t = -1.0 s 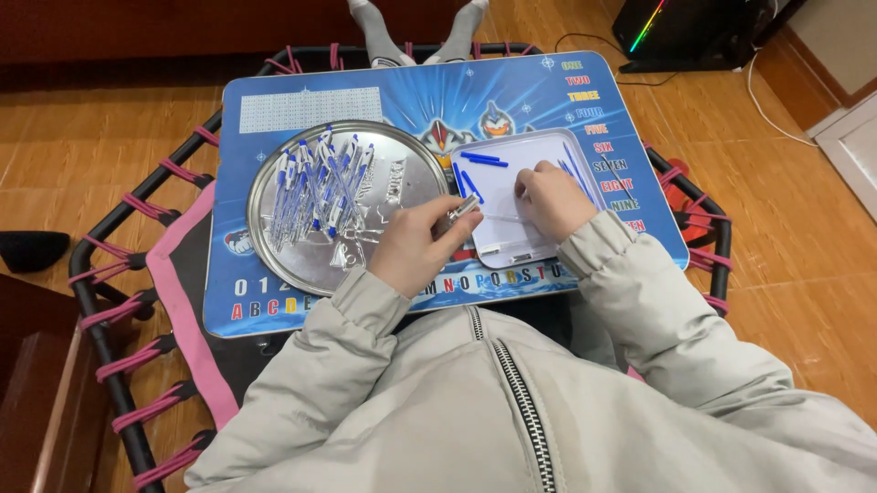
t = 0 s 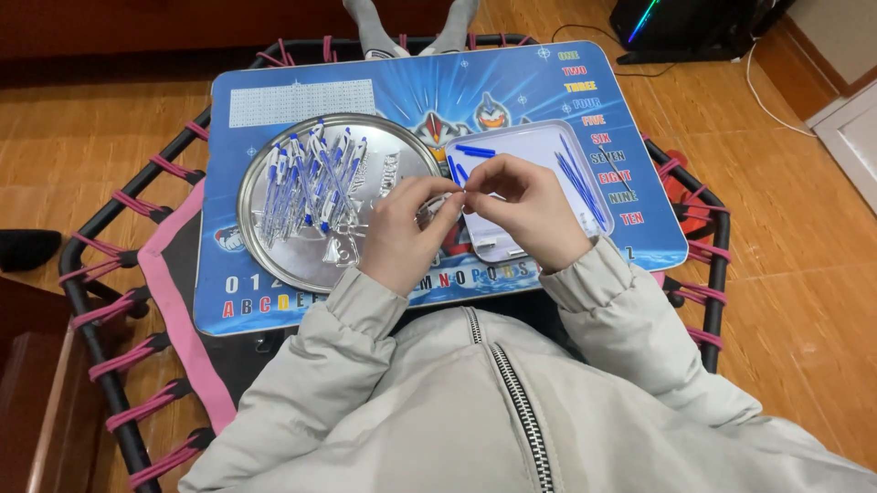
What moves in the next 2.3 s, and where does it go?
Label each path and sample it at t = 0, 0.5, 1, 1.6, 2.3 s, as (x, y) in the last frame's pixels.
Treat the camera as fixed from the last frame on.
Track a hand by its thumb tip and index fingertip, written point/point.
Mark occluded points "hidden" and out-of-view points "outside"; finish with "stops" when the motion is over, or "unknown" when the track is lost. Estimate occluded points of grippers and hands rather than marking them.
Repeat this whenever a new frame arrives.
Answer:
blue ink refill: hidden hidden hidden (578, 178) (566, 158)
right hand: (471, 201)/(463, 184) (472, 190)/(471, 176) (559, 147)/(568, 143) (588, 170)/(596, 169) (575, 171)/(579, 170)

